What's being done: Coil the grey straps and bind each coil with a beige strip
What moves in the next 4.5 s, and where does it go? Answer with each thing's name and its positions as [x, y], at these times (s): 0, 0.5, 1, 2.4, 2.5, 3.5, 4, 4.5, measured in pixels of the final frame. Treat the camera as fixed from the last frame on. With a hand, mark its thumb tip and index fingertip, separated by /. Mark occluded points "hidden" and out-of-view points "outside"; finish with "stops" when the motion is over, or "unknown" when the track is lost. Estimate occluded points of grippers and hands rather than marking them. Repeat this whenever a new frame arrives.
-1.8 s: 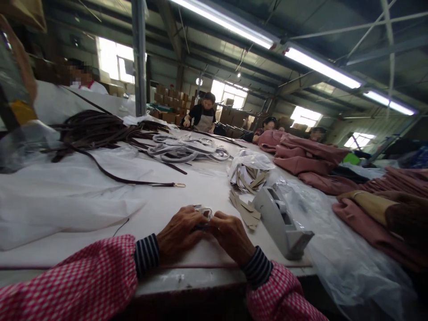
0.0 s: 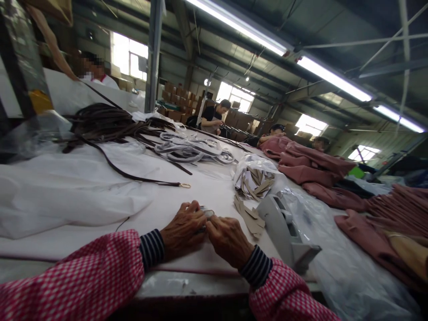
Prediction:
grey strap: [205, 217] [209, 208] [204, 214] [203, 206] [202, 205] [201, 198] [201, 200] [204, 203]
beige strip with white backing: [205, 219] [204, 212] [203, 219] [203, 209] [203, 208] [201, 201] stops
left hand: [210, 233]/[208, 231] [203, 211]/[201, 215] [202, 219]/[201, 220] [204, 210]/[199, 209] unknown
right hand: [212, 228]/[208, 232] [216, 222]/[205, 207] [248, 233]/[240, 219] [324, 261]/[325, 272] [318, 262]/[321, 274] [205, 204]/[207, 216] [204, 204]/[207, 217] [203, 205]/[203, 214]

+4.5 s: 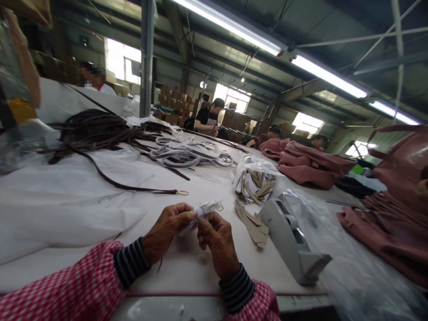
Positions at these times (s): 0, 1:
grey strap: [203, 214] [192, 242]
beige strip with white backing: [199, 213] [199, 223]
right hand: [201, 217]/[202, 226] [206, 221]/[202, 208]

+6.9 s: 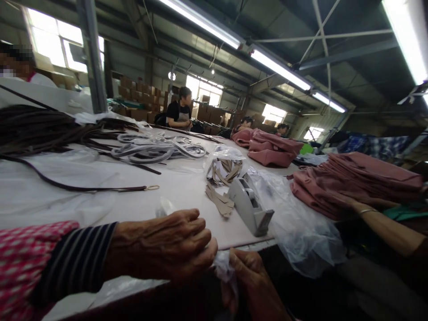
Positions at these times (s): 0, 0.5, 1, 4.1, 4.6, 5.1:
grey strap: [224, 269] [219, 251] [210, 242] [173, 292] [190, 256] [181, 232]
left hand: [207, 253]/[212, 253] [167, 211]/[165, 224] [156, 241]/[150, 240] outside/[169, 313] [197, 237]/[183, 301] [178, 229]/[190, 266]
right hand: [227, 250]/[224, 283] [251, 253]/[260, 279] [246, 254]/[246, 250] unknown

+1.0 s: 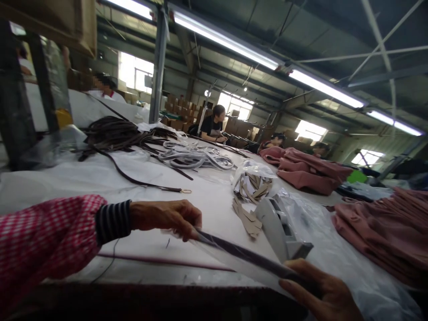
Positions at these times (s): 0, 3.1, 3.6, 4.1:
grey strap: [244, 256] [206, 294] [231, 263] [223, 237]
left hand: [200, 240]/[194, 238] outside/[201, 314] [251, 245]/[234, 300] [232, 233]/[241, 270]

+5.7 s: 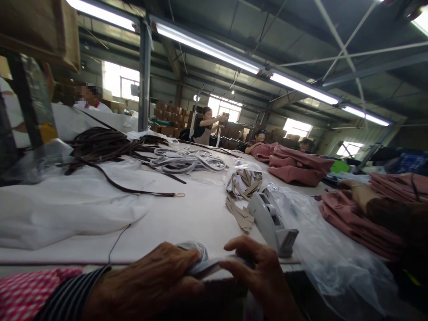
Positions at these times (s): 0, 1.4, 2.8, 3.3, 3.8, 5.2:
grey strap: [196, 258] [200, 226] [198, 232] [192, 228] [195, 221] [197, 217]
left hand: [203, 295]/[195, 279] [203, 244]/[199, 245] [197, 243]/[199, 236] [184, 236]/[195, 232] [190, 232]/[192, 228] [197, 229]/[194, 230]
right hand: [221, 258]/[225, 256] [204, 260]/[199, 251] [207, 244]/[201, 233] [199, 237]/[197, 229] [203, 229]/[203, 225] [213, 211]/[211, 212]

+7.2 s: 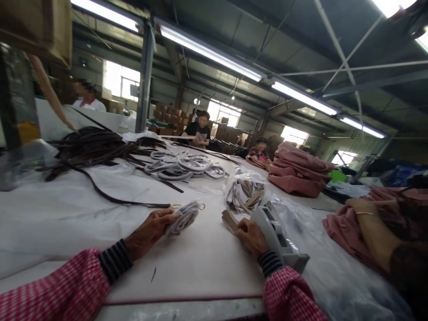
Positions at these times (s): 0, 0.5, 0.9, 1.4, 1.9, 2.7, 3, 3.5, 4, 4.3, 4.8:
grey strap: [184, 218] [186, 218] [184, 216] [185, 217] [187, 221] [189, 226] [187, 236] [180, 242] [180, 240] [179, 243] [183, 243]
beige strip with white backing: [231, 222] [221, 225] [215, 230] [215, 245] stops
beige strip with white backing: hidden hidden hidden [230, 224] [206, 242] [189, 246] [188, 260] [187, 241] [186, 239] [185, 242] [187, 245]
left hand: [181, 215]/[183, 219] [180, 212]/[187, 212] [179, 212]/[184, 213] [179, 212]/[185, 212] [182, 217]/[188, 218] [190, 238]/[186, 240] [190, 248]/[182, 255] [185, 250]/[186, 237] [188, 251]/[192, 246] [187, 253]/[195, 245] [189, 251]/[197, 244]
right hand: [241, 231]/[239, 232] [226, 228]/[229, 235] [225, 237]/[232, 247] [230, 225]/[238, 238] [198, 226]/[209, 239] [195, 247]/[184, 248] [188, 252]/[185, 261] [187, 249]/[186, 240] [188, 244]/[186, 245] [187, 242]/[187, 242] [191, 239]/[188, 245]

